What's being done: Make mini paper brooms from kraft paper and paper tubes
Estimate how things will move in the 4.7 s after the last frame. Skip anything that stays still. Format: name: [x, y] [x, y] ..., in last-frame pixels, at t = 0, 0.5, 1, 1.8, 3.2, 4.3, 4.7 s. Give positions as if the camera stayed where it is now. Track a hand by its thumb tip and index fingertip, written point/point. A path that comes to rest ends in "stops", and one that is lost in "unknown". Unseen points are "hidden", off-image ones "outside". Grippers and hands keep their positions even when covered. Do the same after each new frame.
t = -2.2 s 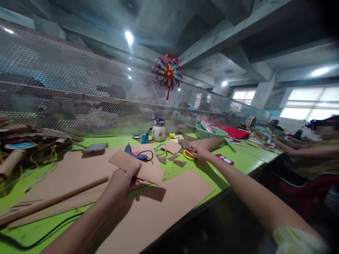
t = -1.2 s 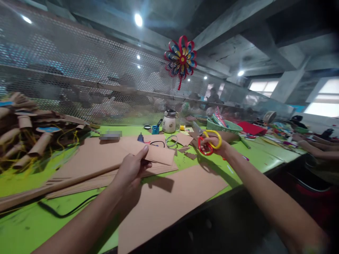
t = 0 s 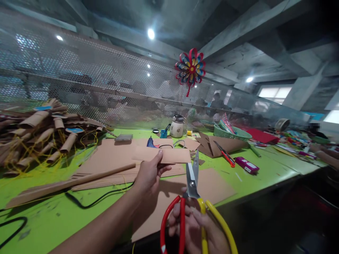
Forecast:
red and yellow scissors: [194, 203] [191, 200] [194, 197] [203, 150] [207, 150] stops
kraft paper strip: [162, 155] [161, 154] [165, 158] [159, 154] hidden [165, 163] [165, 160]
right hand: [194, 207]/[181, 193] [203, 191]/[178, 191] [204, 185]/[182, 185] [201, 146]/[203, 145] [192, 148]/[192, 150] [171, 178]/[163, 166] [170, 177]/[161, 175]

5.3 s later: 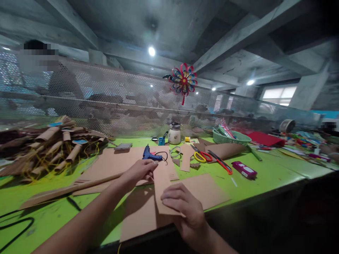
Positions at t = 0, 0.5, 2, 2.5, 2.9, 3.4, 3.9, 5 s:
kraft paper strip: [165, 186] [194, 216] [185, 217] [191, 211] [199, 182] [182, 158] [180, 162] [180, 162]
left hand: [161, 165]/[157, 172] [146, 196]/[146, 190] [145, 198]/[135, 196] [148, 194]/[143, 198] [154, 186]/[144, 189] [152, 187]/[147, 188] [151, 185]/[148, 186] [137, 179]/[141, 177]
right hand: [172, 209]/[163, 201] [196, 244]/[189, 229] [192, 233]/[186, 227] [192, 232]/[187, 225] [205, 187]/[200, 183] [190, 165]/[184, 164] [195, 163]/[191, 162] [183, 170]/[182, 172]

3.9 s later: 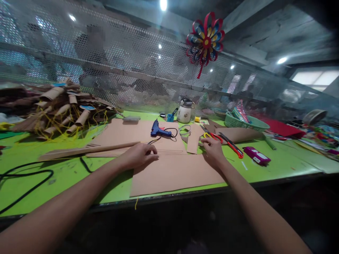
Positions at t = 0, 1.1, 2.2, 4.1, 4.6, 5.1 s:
large kraft paper sheet: [177, 173] [176, 170] [222, 138] [224, 136] stops
mini paper broom with yellow string: [93, 149] [93, 149] [94, 151] [60, 159] [92, 150] [105, 146]
left hand: [160, 157]/[156, 157] [147, 149]/[151, 148] [122, 149]/[121, 144] unknown
right hand: [205, 143]/[200, 141] [193, 147]/[191, 148] [216, 122]/[215, 123] [153, 133]/[147, 126] unknown

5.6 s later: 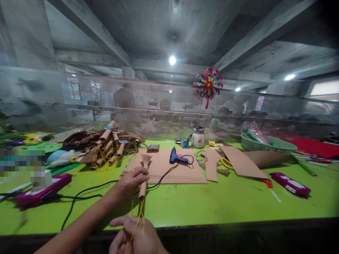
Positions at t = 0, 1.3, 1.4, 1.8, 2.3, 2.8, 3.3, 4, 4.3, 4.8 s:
large kraft paper sheet: [242, 162] [242, 162] [242, 162] [242, 162] [240, 157] [265, 139] [249, 156] [252, 158] stops
mini paper broom with yellow string: [144, 176] [142, 180] [142, 178] [147, 173] [155, 163] stops
left hand: [141, 181]/[150, 180] [143, 181]/[144, 185] [143, 181]/[144, 184] [150, 165]/[153, 163] [213, 208]/[214, 210] [213, 204]/[214, 206] [213, 203]/[214, 206] [212, 203]/[215, 205] [212, 204]/[215, 205] [213, 206]/[214, 206]
right hand: [123, 207]/[110, 223] outside outside/[222, 253] [238, 168]/[235, 168] [249, 159]/[252, 158] [274, 136]/[277, 134] [268, 149]/[272, 147] [229, 161]/[230, 158] [231, 159]/[232, 157] [228, 162]/[229, 160]

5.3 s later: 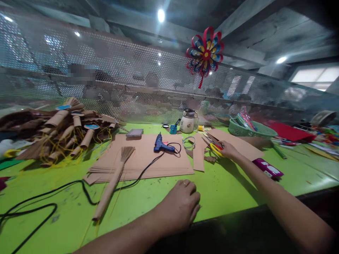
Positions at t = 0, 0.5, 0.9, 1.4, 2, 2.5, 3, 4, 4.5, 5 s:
red and yellow scissors: [214, 146] [211, 155] [222, 145] [218, 147] [223, 151] stops
kraft paper strip: [199, 153] [199, 153] [199, 153] [199, 153] [201, 153] [214, 159] [200, 193] [189, 189] stops
mini paper broom with yellow string: [116, 177] [116, 177] [116, 177] [116, 177] [116, 177] [113, 180] [111, 183] hidden hidden [165, 178]
left hand: [201, 206]/[198, 205] [201, 206]/[198, 204] [200, 205]/[198, 204] [199, 204]/[198, 204] [120, 152]/[119, 153] unknown
right hand: [216, 151]/[217, 144] [215, 160]/[213, 150] [226, 151]/[226, 143] [217, 147]/[219, 146] [197, 151]/[202, 147] [209, 148]/[212, 143] [178, 164]/[177, 163] [112, 177]/[105, 154] [125, 191]/[110, 189] [172, 203]/[179, 212]

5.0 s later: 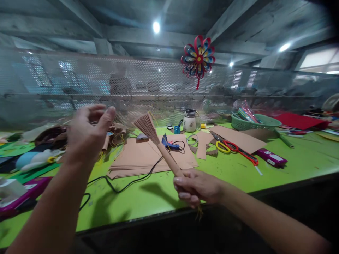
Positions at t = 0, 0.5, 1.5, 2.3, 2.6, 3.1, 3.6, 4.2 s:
kraft paper strip: [187, 169] [187, 169] [187, 169] [192, 179] [187, 183] [182, 184] stops
mini paper broom with yellow string: [166, 155] [177, 175] [168, 174] [165, 180] [164, 181] [162, 182] [163, 182] [174, 179]
left hand: [115, 109]/[107, 105] [174, 179]/[176, 178] [173, 175]/[167, 182] [172, 180]/[170, 182] [172, 179]/[170, 182] [166, 181]/[167, 183] [169, 181]/[167, 184] [180, 180]/[178, 183]
right hand: [176, 181]/[182, 189] [196, 198]/[207, 202] [218, 170]/[211, 162] [209, 199]/[197, 194] [200, 206]/[188, 204] [196, 205]/[188, 197] [198, 169]/[198, 171] [215, 168]/[218, 169]

